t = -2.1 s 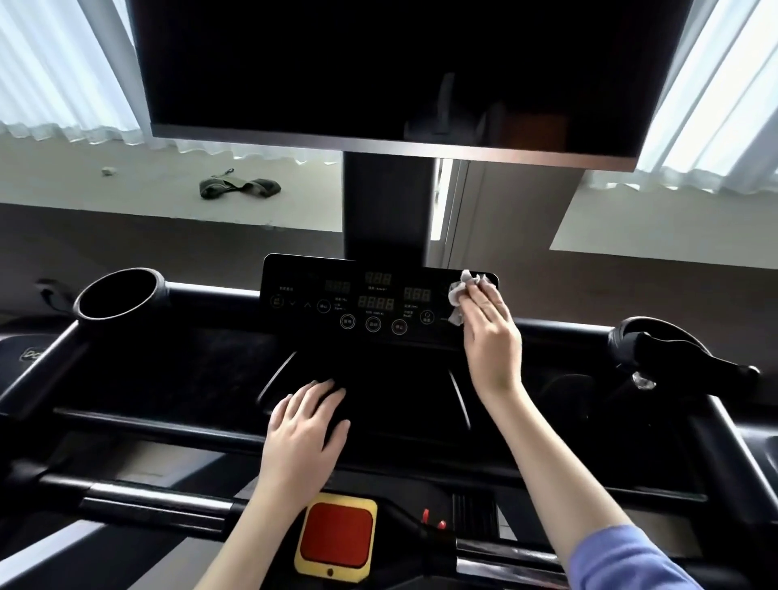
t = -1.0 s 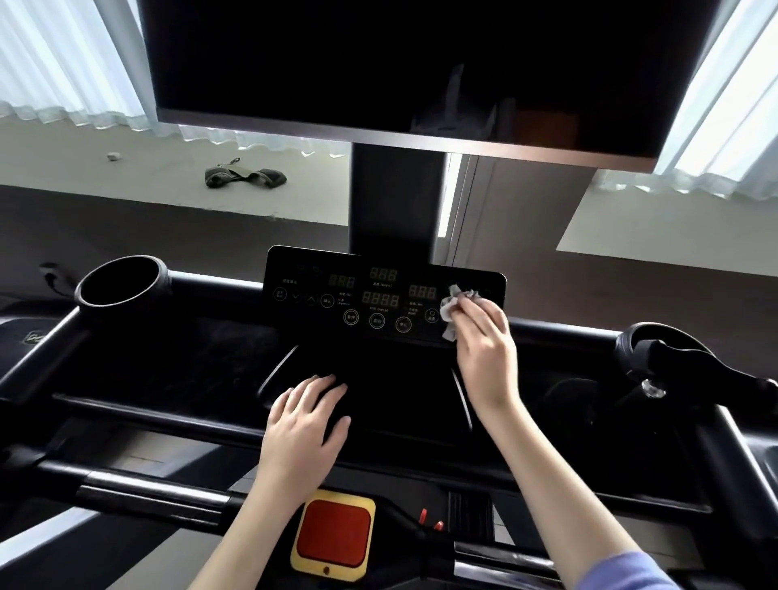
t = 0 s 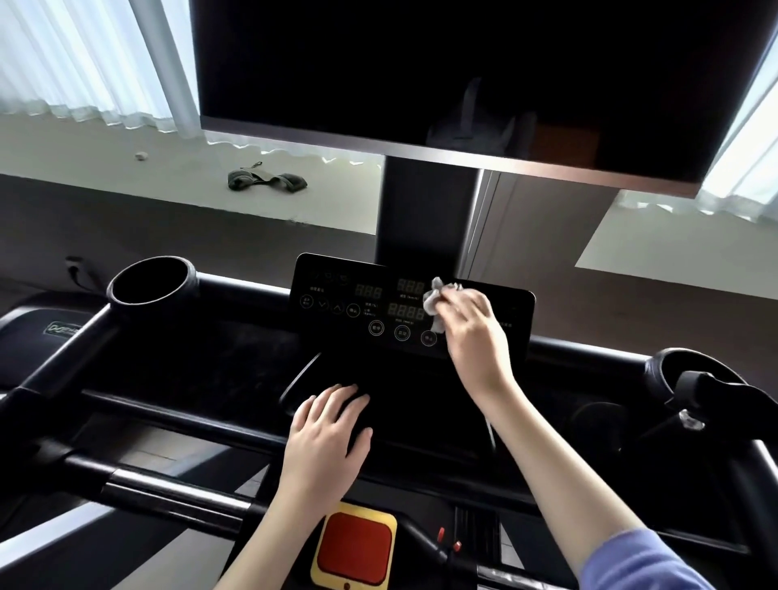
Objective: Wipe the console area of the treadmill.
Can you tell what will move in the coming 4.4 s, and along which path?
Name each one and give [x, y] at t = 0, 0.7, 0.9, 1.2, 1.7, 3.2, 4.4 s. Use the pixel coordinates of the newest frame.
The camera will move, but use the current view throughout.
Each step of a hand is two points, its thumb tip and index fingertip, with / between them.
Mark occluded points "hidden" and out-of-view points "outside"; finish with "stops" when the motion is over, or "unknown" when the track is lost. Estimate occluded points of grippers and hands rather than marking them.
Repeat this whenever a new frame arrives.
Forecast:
crumpled white wipe: [434, 300] [429, 321] [395, 333] [400, 304] [391, 306] [366, 309] [315, 252]
left hand: [367, 429]/[366, 401] [366, 429]/[365, 402] [360, 427]/[359, 401] [308, 412]/[296, 387] [307, 412]/[297, 386] [307, 411]/[293, 386] [287, 408]/[282, 382]
right hand: [443, 321]/[432, 304] [437, 331]/[428, 326] [403, 342]/[398, 335] [413, 320]/[405, 311] [401, 313]/[394, 309] [373, 315]/[368, 312] [320, 266]/[314, 265]

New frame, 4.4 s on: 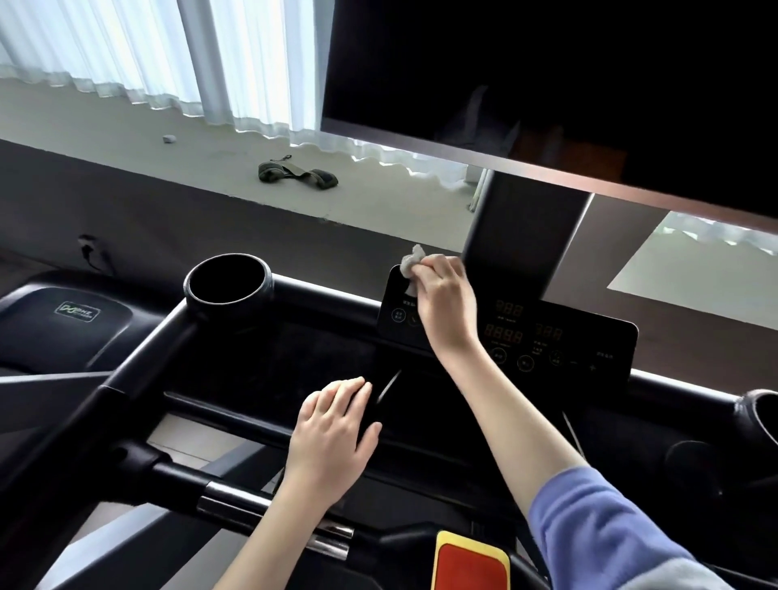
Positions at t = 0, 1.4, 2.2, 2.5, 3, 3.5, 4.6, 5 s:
crumpled white wipe: [411, 265] [415, 339] [414, 362] [305, 413] [120, 448] [112, 451] [105, 468] [138, 471]
left hand: [375, 425]/[361, 395] [371, 422]/[362, 390] [352, 426]/[353, 407] [215, 422]/[227, 397] [45, 454]/[55, 428] [39, 456]/[46, 436] [39, 455]/[47, 444] [41, 456]/[48, 445]
right hand: [415, 279]/[408, 278] [422, 354]/[414, 341] [424, 362]/[415, 353] [308, 407]/[300, 398] [152, 442]/[122, 454] [136, 477]/[111, 474] [138, 514]/[99, 509] [158, 505]/[130, 504]

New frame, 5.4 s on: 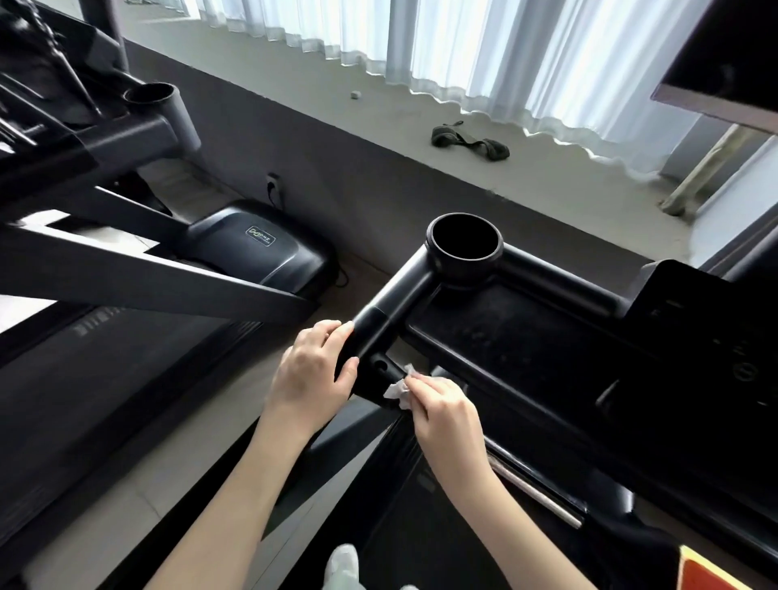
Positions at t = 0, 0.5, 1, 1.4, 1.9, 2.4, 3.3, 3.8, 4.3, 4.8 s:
crumpled white wipe: [400, 389] [401, 392] [415, 404] [407, 391] [413, 396] [449, 419] [441, 417] [491, 446] [475, 436] [489, 456]
left hand: [351, 363]/[346, 326] [352, 361]/[346, 329] [349, 374]/[350, 333] [369, 379]/[375, 349] [392, 397]/[392, 368] [396, 402]/[399, 376] [403, 405]/[400, 381] [430, 420]/[422, 397] [440, 422]/[423, 396] [461, 444]/[450, 416]
right hand: [412, 400]/[408, 391] [404, 415]/[403, 388] [415, 417]/[421, 377] [411, 407]/[413, 378] [424, 415]/[419, 388] [463, 432]/[460, 404] [455, 430]/[463, 406] [505, 458]/[513, 430] [483, 453]/[495, 426] [506, 471]/[515, 440]

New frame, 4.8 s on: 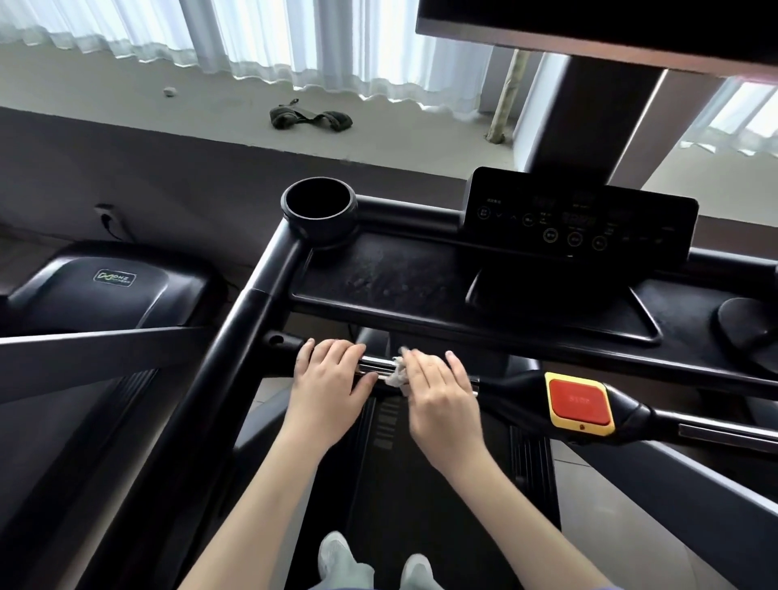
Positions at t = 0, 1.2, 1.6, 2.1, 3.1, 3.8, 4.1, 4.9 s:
crumpled white wipe: [397, 375] [462, 383] [478, 382] [486, 382] [506, 389] [538, 370] [547, 377] [541, 381]
left hand: [371, 375]/[358, 359] [382, 375]/[373, 352] [412, 392]/[406, 367] [422, 381]/[409, 366] [448, 382]/[434, 373] [472, 392]/[459, 376] [474, 392]/[460, 377] [508, 403]/[502, 380]
right hand: [412, 379]/[414, 353] [488, 402]/[477, 364] [494, 386]/[489, 368] [505, 392]/[491, 375] [530, 416]/[524, 375] [558, 382]/[552, 367] [566, 390]/[560, 365] [553, 395]/[551, 370]

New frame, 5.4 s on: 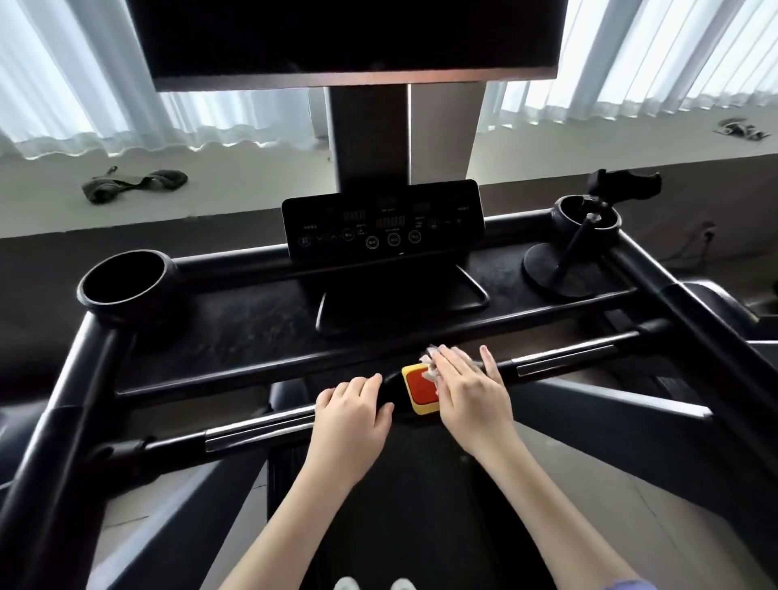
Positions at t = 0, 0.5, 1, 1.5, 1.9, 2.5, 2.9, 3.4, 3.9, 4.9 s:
crumpled white wipe: [430, 367] [447, 354] [459, 368] [494, 358] [513, 357] [515, 356] [522, 356] [517, 358] [552, 347] [599, 337]
left hand: [387, 401]/[375, 371] [387, 403]/[375, 372] [392, 400]/[378, 366] [441, 381]/[425, 338] [451, 390]/[431, 361] [481, 393]/[468, 362] [486, 393]/[470, 365] [482, 393]/[469, 363] [502, 377]/[489, 344] [545, 354]/[531, 329]
right hand: [439, 370]/[438, 356] [460, 351]/[455, 347] [469, 383]/[464, 363] [523, 371]/[503, 351] [534, 361]/[521, 346] [529, 369]/[521, 348] [546, 368]/[529, 345] [532, 366]/[523, 348] [571, 354]/[559, 338] [604, 340]/[606, 333]

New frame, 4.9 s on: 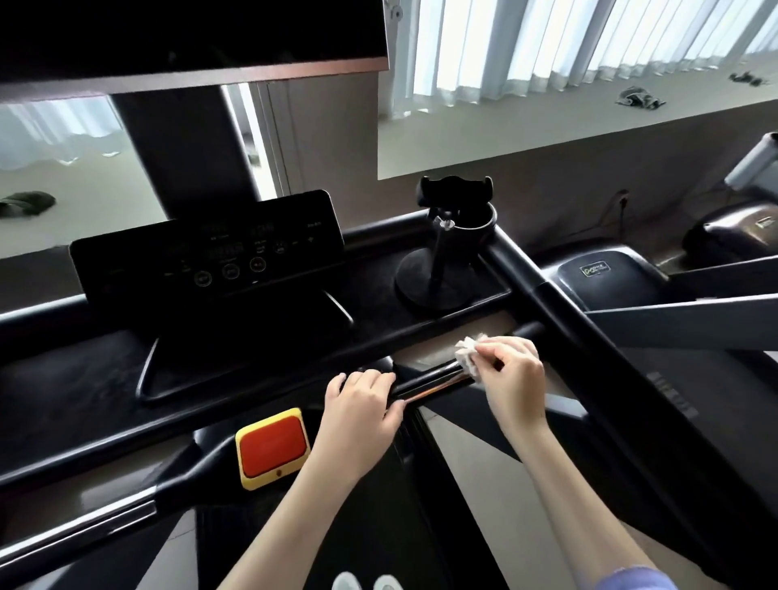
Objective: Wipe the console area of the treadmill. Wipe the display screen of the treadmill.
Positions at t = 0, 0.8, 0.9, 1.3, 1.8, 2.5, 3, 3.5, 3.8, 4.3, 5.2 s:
crumpled white wipe: [468, 354] [488, 351] [479, 353] [485, 351] [506, 339] [522, 335] [524, 337] [526, 342] [521, 345] [407, 273] [2, 112]
left hand: [403, 387]/[394, 356] [405, 408]/[403, 383] [404, 414]/[402, 389] [406, 404]/[402, 388] [453, 393]/[443, 365] [479, 366]/[446, 334] [477, 365]/[444, 336] [477, 365]/[444, 336] [477, 364]/[444, 334] [325, 331]/[296, 296] outside
right hand: [473, 356]/[475, 348] [488, 363]/[488, 351] [481, 364]/[480, 354] [489, 364]/[488, 349] [514, 339]/[511, 330] [531, 335]/[526, 324] [524, 341]/[532, 341] [530, 349]/[535, 338] [530, 341]/[529, 340] [419, 266]/[414, 257] outside

